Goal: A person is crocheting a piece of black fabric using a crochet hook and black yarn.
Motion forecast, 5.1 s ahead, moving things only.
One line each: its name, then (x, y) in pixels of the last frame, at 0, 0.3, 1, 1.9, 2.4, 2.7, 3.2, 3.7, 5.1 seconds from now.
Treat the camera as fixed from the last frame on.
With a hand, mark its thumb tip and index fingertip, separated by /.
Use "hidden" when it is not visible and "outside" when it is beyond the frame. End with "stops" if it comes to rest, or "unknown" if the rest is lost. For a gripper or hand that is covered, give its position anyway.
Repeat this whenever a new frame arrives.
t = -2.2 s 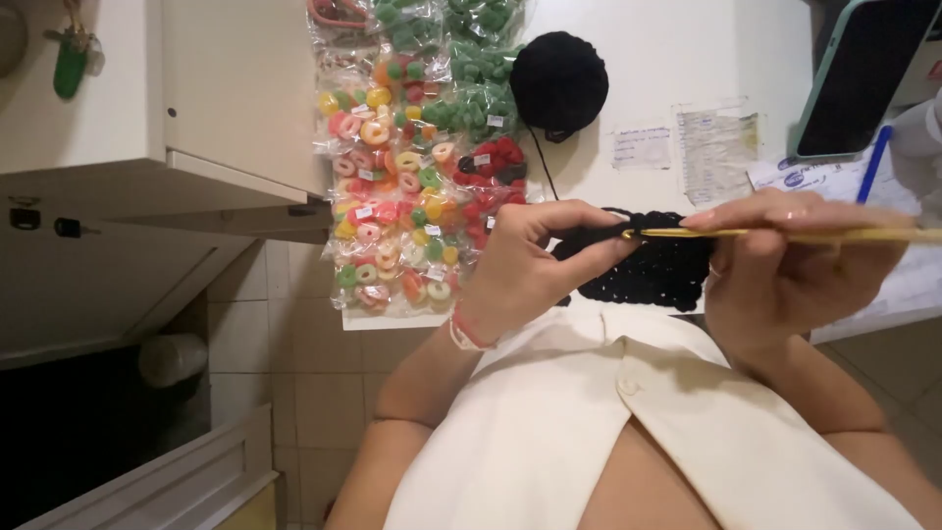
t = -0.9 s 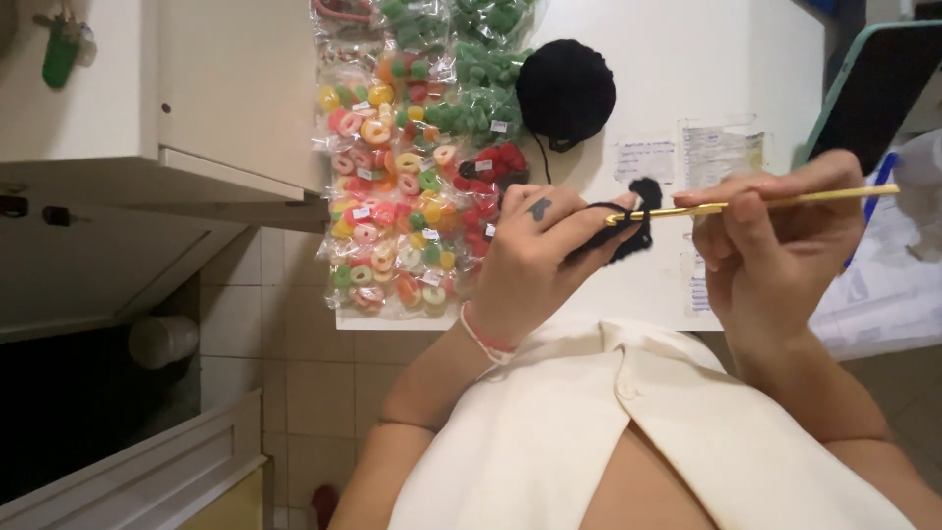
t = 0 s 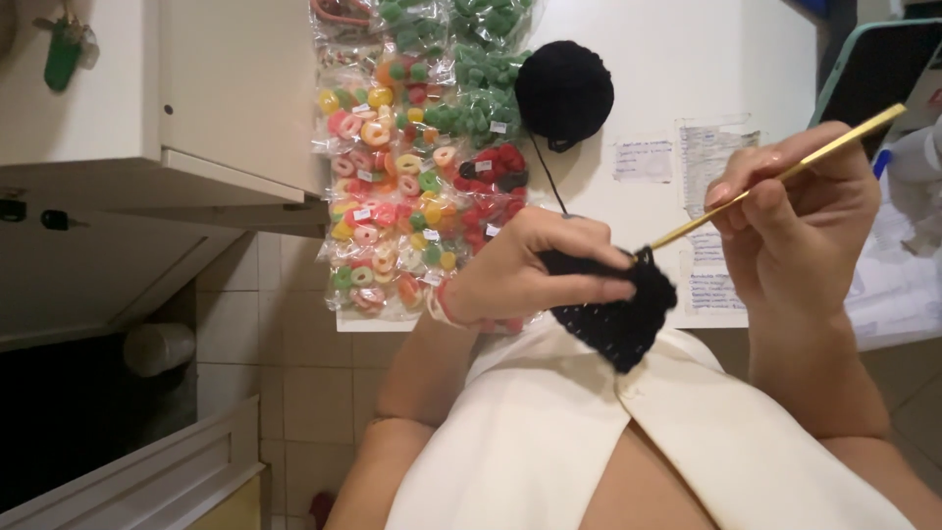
gold crochet hook: (770, 181) (726, 177) (792, 210) (804, 215) (763, 291) (765, 214) (800, 165) (784, 183) (773, 256)
black crocheted fabric: (618, 306) (617, 307) (671, 275) (678, 270) (653, 255) (665, 270) (676, 272) (666, 264) (658, 255)
left hand: (622, 294)/(636, 273) (624, 293)/(633, 282) (634, 254)/(643, 240) (638, 251)/(648, 234) (639, 218)/(627, 206) (649, 251)/(655, 216) (651, 268)/(665, 250) (643, 244)/(635, 229) (630, 221)/(612, 208)
right hand: (765, 189)/(771, 175) (735, 163)/(729, 165) (793, 204)/(814, 189) (816, 198)/(848, 198) (712, 264)/(753, 281) (745, 208)/(774, 201) (822, 152)/(801, 149) (792, 168)/(791, 177) (717, 243)/(852, 253)

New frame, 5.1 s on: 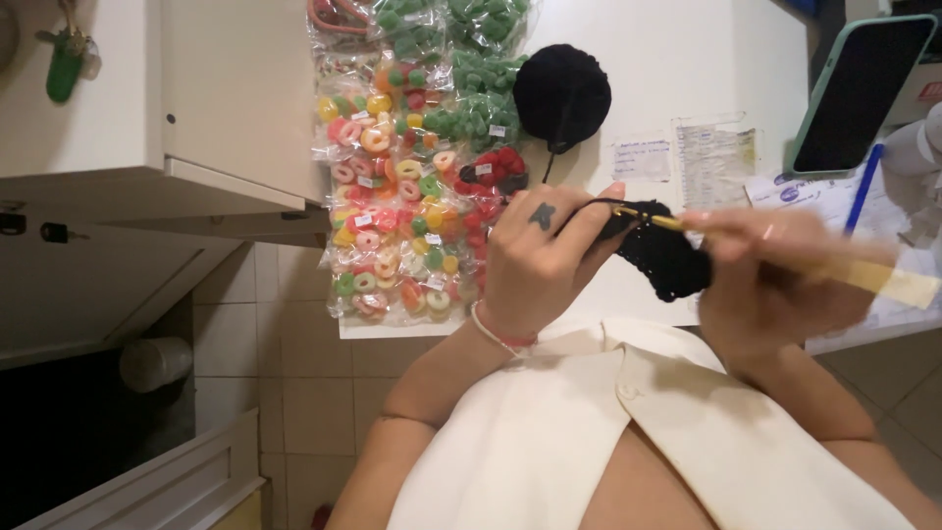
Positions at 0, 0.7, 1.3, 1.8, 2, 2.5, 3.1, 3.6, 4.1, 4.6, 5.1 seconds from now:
gold crochet hook: (773, 247) (761, 176) (797, 205) (687, 262) (779, 222) (776, 224) (768, 171) (747, 166) (795, 232) (752, 233) (754, 188)
black crocheted fabric: (659, 250) (670, 286) (668, 261) (624, 238) (656, 257) (667, 245) (675, 267) (678, 262) (662, 252) (658, 248) (671, 241)
left hand: (630, 217)/(612, 205) (638, 291)/(644, 277) (639, 243)/(630, 231) (639, 231)/(631, 218) (637, 239)/(620, 254) (628, 211)/(611, 204) (640, 253)/(645, 240) (641, 255)/(635, 246) (640, 232)/(626, 225) (639, 239)/(640, 230) (624, 210)/(618, 190)
right hand: (716, 237)/(850, 241) (766, 163)/(759, 166) (792, 197)/(816, 187) (654, 258)/(683, 259) (749, 208)/(790, 206) (739, 213)/(790, 206) (772, 159)/(775, 158) (768, 144)/(755, 163) (761, 230)/(792, 218) (714, 235)/(751, 224) (735, 177)/(760, 181)

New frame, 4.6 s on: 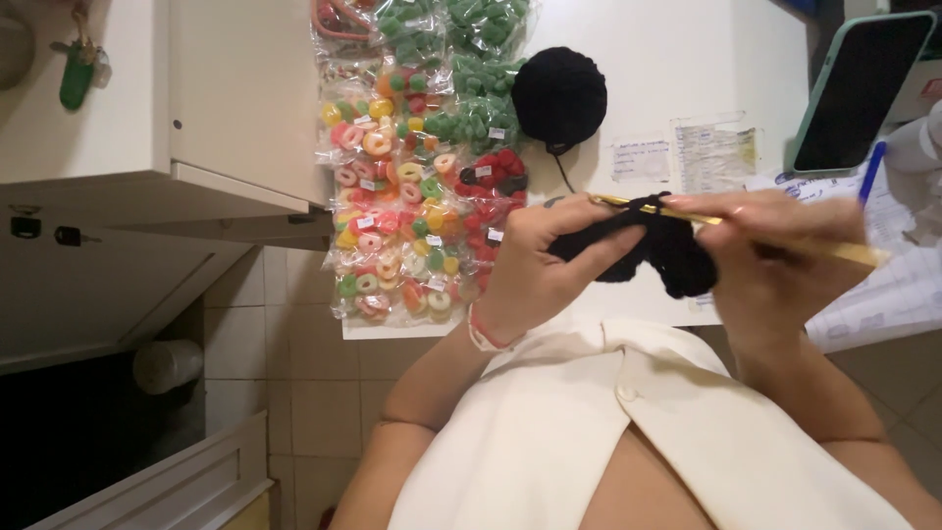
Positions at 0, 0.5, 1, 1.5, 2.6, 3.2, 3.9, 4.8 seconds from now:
gold crochet hook: (743, 228) (746, 183) (728, 183) (747, 161) (661, 233) (749, 182) (772, 162) (761, 238)
black crocheted fabric: (651, 244) (664, 237) (655, 246) (659, 278) (615, 216) (668, 230) (668, 256) (646, 229)
left hand: (632, 236)/(633, 227) (617, 207)/(611, 187) (629, 233)/(605, 247) (622, 269)/(632, 260) (623, 212)/(615, 198) (626, 204)/(618, 183) (631, 244)/(636, 231) (630, 209)/(624, 199)
right hand: (706, 231)/(742, 219) (727, 173)/(753, 177) (722, 185)/(737, 176) (762, 142)/(753, 151) (631, 234)/(651, 226) (731, 176)/(752, 180) (770, 154)/(772, 149) (716, 225)/(750, 219)

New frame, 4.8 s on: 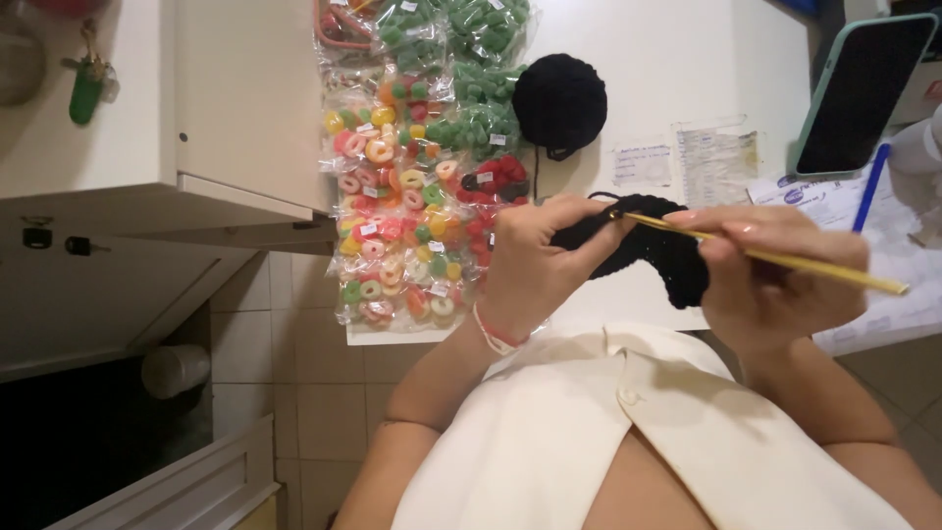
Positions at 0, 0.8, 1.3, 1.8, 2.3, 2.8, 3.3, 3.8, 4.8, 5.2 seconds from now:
gold crochet hook: (758, 252) (763, 178) (686, 241) (753, 175) (725, 173) (743, 275) (646, 284) (721, 205) (726, 239) (755, 196)
black crocheted fabric: (645, 241) (670, 251) (642, 230) (663, 276) (663, 258) (646, 235) (620, 212) (648, 242) (655, 255) (666, 293)
left hand: (629, 221)/(623, 212) (618, 230)/(619, 220) (628, 212)/(627, 192) (615, 274)/(625, 256) (626, 249)/(626, 237) (625, 221)/(622, 211) (603, 205)/(583, 206) (616, 225)/(621, 210) (637, 238)/(648, 202) (617, 300)/(632, 283)
right hand: (713, 239)/(747, 233) (761, 160)/(775, 175) (654, 239)/(663, 224) (755, 161)/(754, 165) (731, 160)/(737, 178) (698, 265)/(715, 250) (626, 271)/(640, 279) (709, 196)/(740, 201) (699, 247)/(726, 238) (760, 181)/(753, 183)

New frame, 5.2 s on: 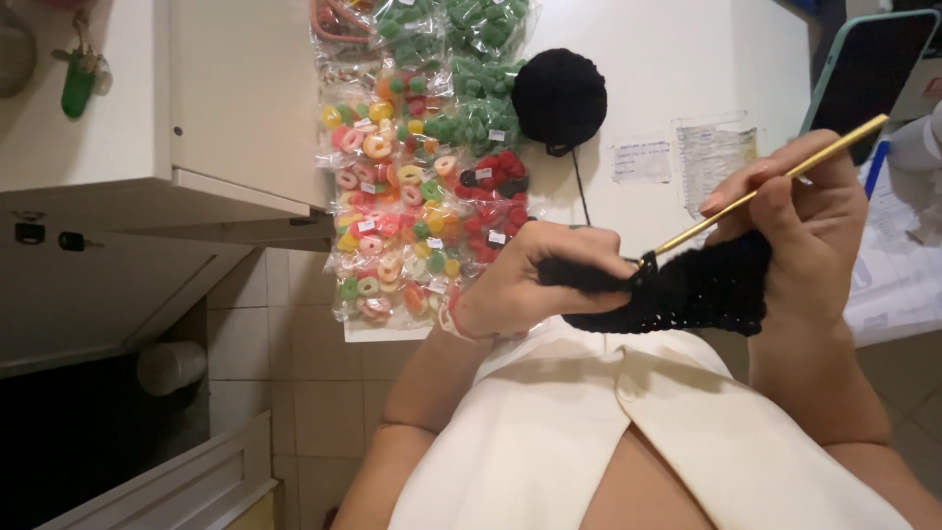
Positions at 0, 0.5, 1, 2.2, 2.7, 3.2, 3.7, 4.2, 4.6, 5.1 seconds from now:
gold crochet hook: (761, 191) (779, 190) (694, 290) (746, 221) (745, 180) (779, 273) (698, 251) (744, 193) (686, 251) (776, 177)
black crocheted fabric: (670, 290) (669, 266) (638, 232) (659, 263) (671, 278) (656, 262) (644, 257) (671, 260) (633, 244) (671, 278)
left hand: (620, 297)/(636, 280) (623, 253)/(628, 245) (625, 238)/(619, 216) (632, 248)/(640, 221) (618, 278)/(623, 270) (629, 238)/(586, 267) (628, 243)/(632, 239) (591, 220)/(639, 195) (601, 218)/(639, 185) (619, 274)/(631, 252)
right hand: (767, 176)/(759, 178) (771, 178)/(781, 179) (656, 290)/(676, 270) (726, 207)/(768, 208) (761, 157)/(754, 177) (725, 256)/(765, 247) (679, 254)/(695, 244) (742, 177)/(761, 191) (663, 254)/(694, 243) (774, 165)/(770, 166)

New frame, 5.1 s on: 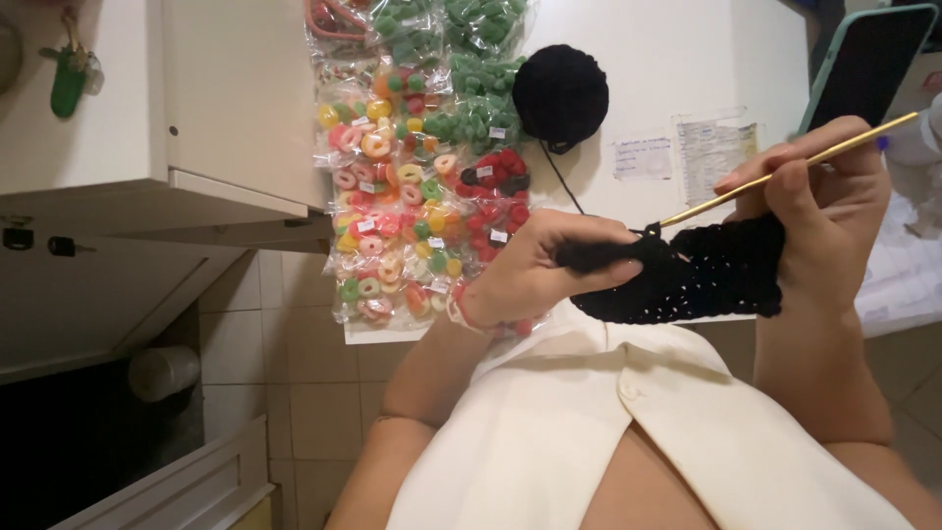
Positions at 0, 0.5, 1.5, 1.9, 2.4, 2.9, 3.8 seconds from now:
gold crochet hook: (784, 172) (739, 197) (804, 236) (798, 291) (697, 281) (798, 214) (820, 187)
black crocheted fabric: (680, 275) (663, 264) (684, 286) (675, 281) (653, 260) (706, 288) (705, 297)
left hand: (627, 272)/(639, 250) (650, 265)/(611, 277) (628, 240)/(625, 264) (625, 238)/(635, 227) (644, 243)/(646, 231) (649, 252)/(652, 235) (652, 278)/(672, 257)
right hand: (784, 160)/(777, 162) (741, 189)/(751, 196) (816, 231)/(796, 220) (788, 264)/(767, 260) (666, 275)/(701, 273) (819, 198)/(818, 216) (865, 165)/(835, 178)

